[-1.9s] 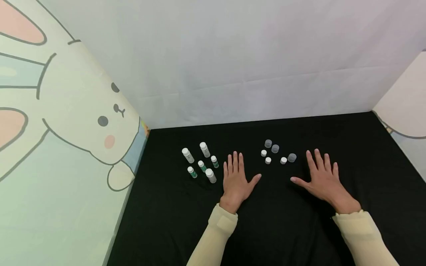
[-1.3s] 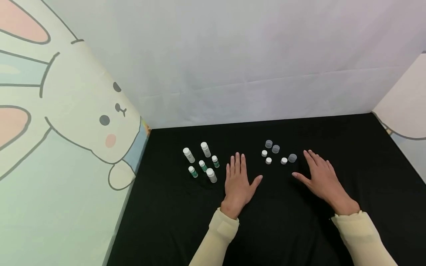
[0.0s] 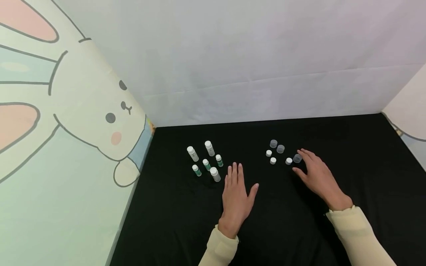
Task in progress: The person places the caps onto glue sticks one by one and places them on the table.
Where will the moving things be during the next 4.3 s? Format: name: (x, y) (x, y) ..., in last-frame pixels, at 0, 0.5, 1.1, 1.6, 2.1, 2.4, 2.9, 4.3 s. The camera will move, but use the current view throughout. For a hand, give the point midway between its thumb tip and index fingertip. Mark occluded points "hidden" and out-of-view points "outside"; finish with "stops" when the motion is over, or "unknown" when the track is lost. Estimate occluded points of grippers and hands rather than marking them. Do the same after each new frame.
left hand: (249, 176) (243, 182) (233, 187) (222, 190) (215, 185) (215, 181) (218, 177) (227, 177)

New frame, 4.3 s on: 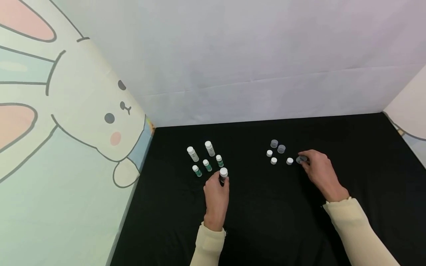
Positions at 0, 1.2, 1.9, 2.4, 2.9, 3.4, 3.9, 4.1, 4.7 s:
large white glue stick: (223, 176) (238, 174) (244, 173) (247, 173) (249, 173) stops
large translucent cap: (301, 159) (291, 163) (279, 163) (273, 165) (268, 166) (265, 165) (265, 165) (264, 165) (261, 166)
left hand: (227, 178) (241, 176) (247, 175) (250, 176) (251, 176) stops
right hand: (303, 160) (293, 164) (281, 165) (276, 165) (271, 166) (267, 166) (267, 166) (266, 167) (263, 169)

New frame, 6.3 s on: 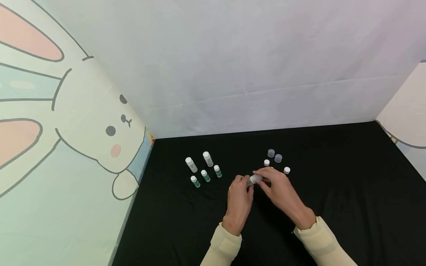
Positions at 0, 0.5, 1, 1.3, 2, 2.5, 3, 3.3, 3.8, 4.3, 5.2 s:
large white glue stick: (251, 181) (252, 182) (252, 183) (253, 185) (270, 187) (282, 189) (292, 192) (296, 193) (303, 195) (308, 196) (313, 198)
large translucent cap: (256, 178) (256, 179) (256, 181) (257, 183) (274, 181) (286, 182) (295, 181) (299, 180) (305, 181) (309, 180) (309, 181)
left hand: (253, 183) (254, 187) (254, 189) (255, 190) (275, 192) (286, 193) (295, 196) (299, 198) (303, 196) (308, 196) (315, 200)
right hand: (257, 179) (257, 181) (256, 182) (258, 184) (274, 183) (287, 182) (296, 181) (300, 181) (305, 182) (310, 180) (310, 182)

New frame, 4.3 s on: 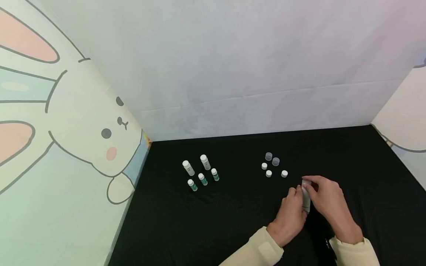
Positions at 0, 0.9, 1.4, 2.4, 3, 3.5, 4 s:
left hand: (306, 199) (313, 204) (315, 209) (313, 206) (313, 206) (312, 208) (285, 193)

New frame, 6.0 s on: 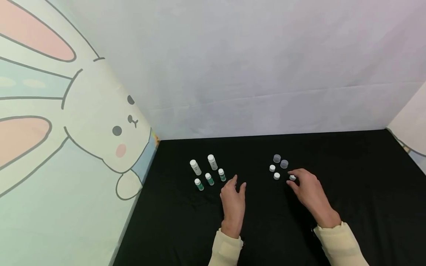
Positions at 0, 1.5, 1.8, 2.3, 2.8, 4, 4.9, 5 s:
small green glue stick: (222, 175) (222, 175) (222, 175) (221, 174) (222, 174) (227, 176) (232, 178) (232, 178)
left hand: (242, 181) (222, 174) (222, 173) (222, 171) (223, 172) (230, 175) (236, 178) (236, 178)

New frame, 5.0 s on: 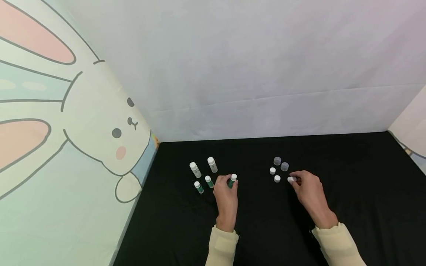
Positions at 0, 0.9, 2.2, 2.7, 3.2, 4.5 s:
small green glue stick: (232, 181) (235, 182) (241, 184) (245, 184) (249, 186) (257, 190)
small white cap: (291, 180) (289, 180) (286, 178) (285, 179) (283, 180) (276, 181)
left hand: (236, 181) (239, 182) (246, 184) (250, 184) (255, 187) (263, 190)
right hand: (294, 180) (292, 181) (288, 180) (288, 180) (286, 181) (279, 182)

